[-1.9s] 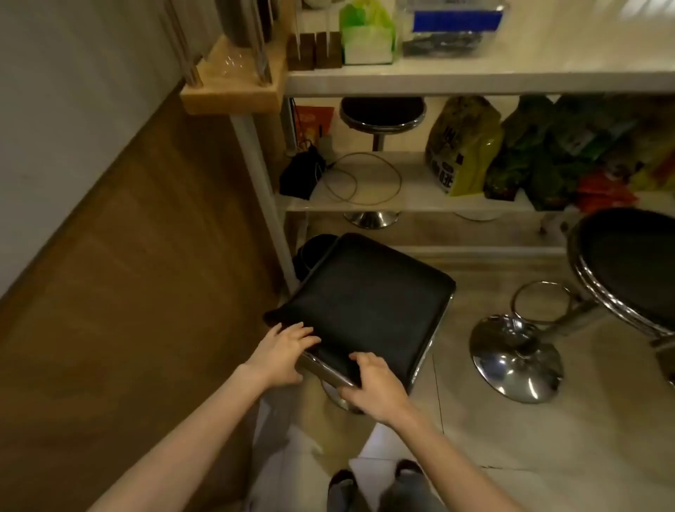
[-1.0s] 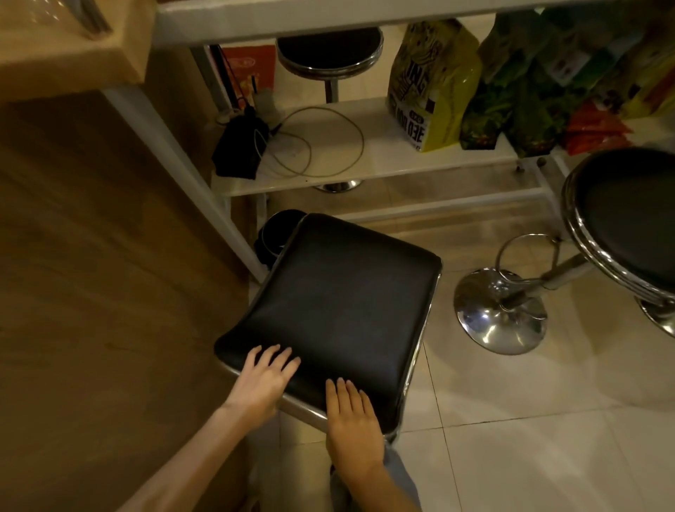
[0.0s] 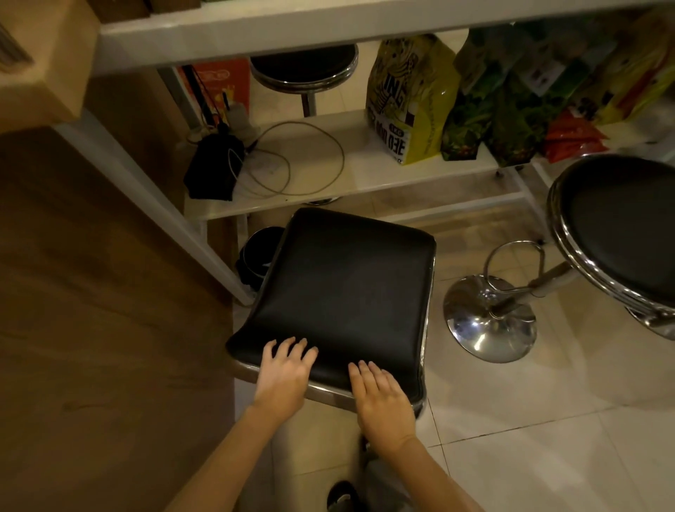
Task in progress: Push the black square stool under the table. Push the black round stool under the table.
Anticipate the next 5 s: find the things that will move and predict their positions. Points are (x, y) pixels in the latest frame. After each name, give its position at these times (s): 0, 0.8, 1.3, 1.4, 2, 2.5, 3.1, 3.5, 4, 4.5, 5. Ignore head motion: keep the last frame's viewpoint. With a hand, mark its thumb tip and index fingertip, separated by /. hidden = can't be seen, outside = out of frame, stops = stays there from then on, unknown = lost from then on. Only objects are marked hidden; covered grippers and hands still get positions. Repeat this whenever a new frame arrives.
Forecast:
black square stool: (343, 301) (359, 299) (362, 308) (362, 310) (363, 306) (363, 271) (367, 264) (367, 263) (365, 262) (379, 251) (379, 251)
left hand: (286, 416)/(307, 370) (344, 391)/(349, 353) (369, 400)/(365, 352) (365, 406)/(360, 355) (328, 421)/(340, 370) (332, 382)/(340, 336) (358, 334)/(359, 297) (366, 362)/(362, 321) (352, 362)/(355, 319) (484, 315)/(436, 254) outside
right hand: (365, 436)/(356, 383) (408, 408)/(393, 369) (422, 421)/(403, 381) (421, 427)/(401, 383) (416, 432)/(403, 380) (410, 374)/(401, 330) (424, 352)/(411, 313) (438, 347)/(419, 311) (428, 353)/(415, 314) (511, 305)/(507, 264) outside

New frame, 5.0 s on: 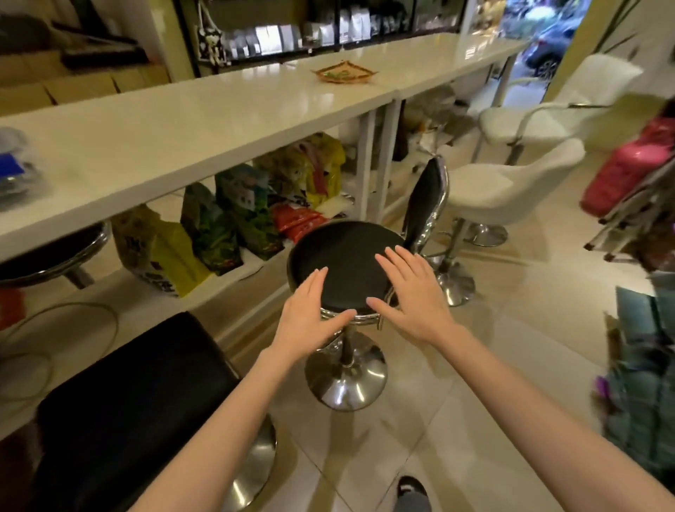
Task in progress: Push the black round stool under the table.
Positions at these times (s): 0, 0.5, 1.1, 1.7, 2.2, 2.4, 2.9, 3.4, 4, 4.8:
black round stool with chrome backrest: (353, 269) (353, 269) (351, 274) (361, 272) (371, 272) (368, 271) (361, 266) (342, 251) (337, 243) (412, 196)
left hand: (356, 307)/(327, 261) (466, 209)/(428, 181) (452, 208)/(427, 196) (428, 214)/(416, 198) (424, 214)/(413, 201) (417, 221)/(407, 214) (394, 219)/(382, 210) (362, 207)/(350, 197) (350, 200)/(338, 188) (399, 178)/(372, 148)
right hand: (368, 296)/(379, 256) (454, 194)/(444, 173) (432, 166)/(417, 168) (452, 184)/(430, 193) (433, 201)/(422, 196) (430, 206)/(418, 198) (410, 208)/(399, 200) (381, 197)/(371, 188) (369, 190)/(363, 182) (408, 172)/(390, 143)

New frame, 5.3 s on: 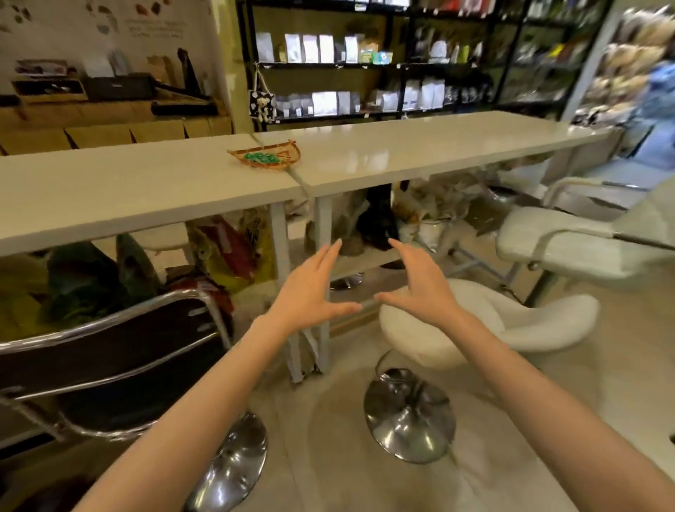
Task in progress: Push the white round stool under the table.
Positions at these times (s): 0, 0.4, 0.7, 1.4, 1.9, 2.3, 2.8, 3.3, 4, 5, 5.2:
white round stool: (475, 322) (475, 322) (475, 322) (484, 319) (480, 322) (474, 322) (465, 317) (451, 304) (427, 284) (413, 279) (412, 280)
left hand: (367, 305)/(341, 235) (550, 335)/(514, 266) (572, 355)/(535, 298) (561, 351)/(532, 327) (546, 369)/(527, 335) (538, 371)/(524, 334) (530, 361)/(515, 326) (509, 337)/(499, 308) (475, 301)/(469, 279) (461, 290)/(455, 269) (461, 289)/(453, 267)
right hand: (372, 292)/(389, 236) (540, 314)/(553, 262) (569, 342)/(565, 289) (574, 346)/(541, 308) (570, 351)/(538, 324) (571, 346)/(544, 329) (561, 336)/(537, 320) (538, 319)/(516, 300) (502, 284)/(484, 271) (488, 273)/(470, 260) (486, 276)/(469, 260)

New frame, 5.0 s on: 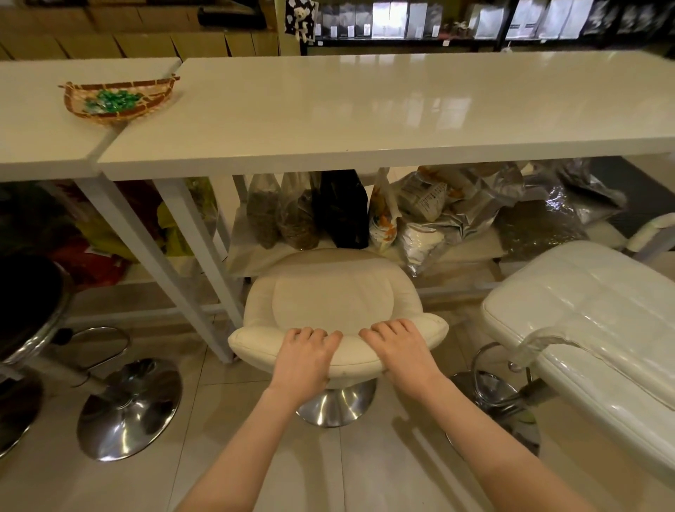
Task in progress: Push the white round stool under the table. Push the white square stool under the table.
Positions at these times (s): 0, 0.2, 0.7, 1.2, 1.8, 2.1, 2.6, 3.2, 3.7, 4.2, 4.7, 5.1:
white round stool: (334, 315) (334, 316) (339, 319) (338, 318) (422, 364) stops
white square stool with armrests: (593, 338) (593, 338) (593, 338) (593, 338) (593, 338) (593, 338) (593, 338) (593, 338) (673, 356) (657, 347) (631, 345) (610, 327)
left hand: (315, 392)/(331, 349) (317, 388)/(330, 345) (339, 379)/(343, 337) (339, 375)/(342, 332) (518, 355)/(480, 275) outside unknown
right hand: (388, 373)/(365, 341) (381, 378)/(363, 342) (391, 365)/(371, 327) (385, 367)/(365, 326) (509, 350)/(542, 284) outside outside outside outside outside outside outside

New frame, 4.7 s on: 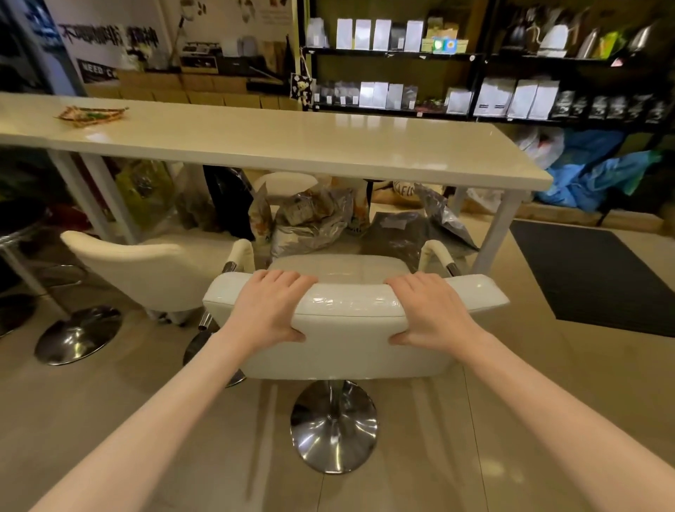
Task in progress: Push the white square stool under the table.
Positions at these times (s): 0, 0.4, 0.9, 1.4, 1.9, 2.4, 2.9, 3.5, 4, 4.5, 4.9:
white square stool with armrests: (343, 315) (338, 299) (333, 288) (330, 301) (332, 306) (333, 302) (333, 287) (335, 277) (331, 276) (333, 275) (338, 272)
left hand: (304, 347)/(311, 286) (293, 312)/(300, 259) (288, 286)/(294, 238) (281, 313)/(288, 262) (282, 326)/(290, 272) (280, 322)/(289, 267) (283, 300)/(292, 249) (288, 279)/(299, 231) (283, 275)/(293, 231) (287, 278)/(298, 234) (364, 222)/(335, 191)
right hand: (390, 347)/(388, 290) (373, 320)/(378, 271) (364, 293)/(371, 250) (361, 320)/(367, 272) (364, 335)/(369, 283) (357, 332)/(364, 281) (353, 312)/(361, 265) (352, 291)/(362, 248) (345, 290)/(356, 249) (351, 287)/(357, 247) (381, 236)/(398, 189)

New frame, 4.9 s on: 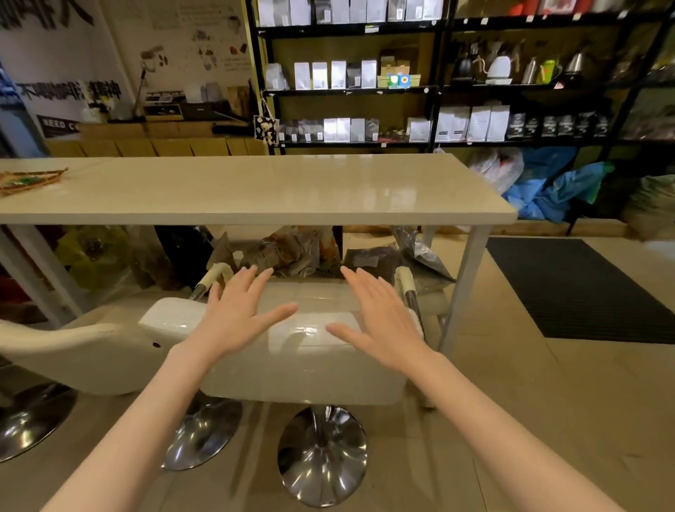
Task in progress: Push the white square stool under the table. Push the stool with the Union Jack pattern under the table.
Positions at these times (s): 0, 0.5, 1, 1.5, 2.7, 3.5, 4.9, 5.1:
left hand: (298, 307)/(272, 262) (529, 212)/(494, 177) (556, 170)/(522, 147) (505, 149)/(489, 128) (394, 144)/(381, 141) (359, 160)/(352, 160) (346, 172)/(349, 174) (348, 175)/(351, 173)
right hand: (322, 320)/(339, 259) (572, 213)/(592, 175) (572, 171)/(593, 138) (518, 144)/(526, 123) (402, 135)/(394, 124) (356, 156)/(347, 149) (345, 171)/(339, 173) (344, 173)/(339, 173)

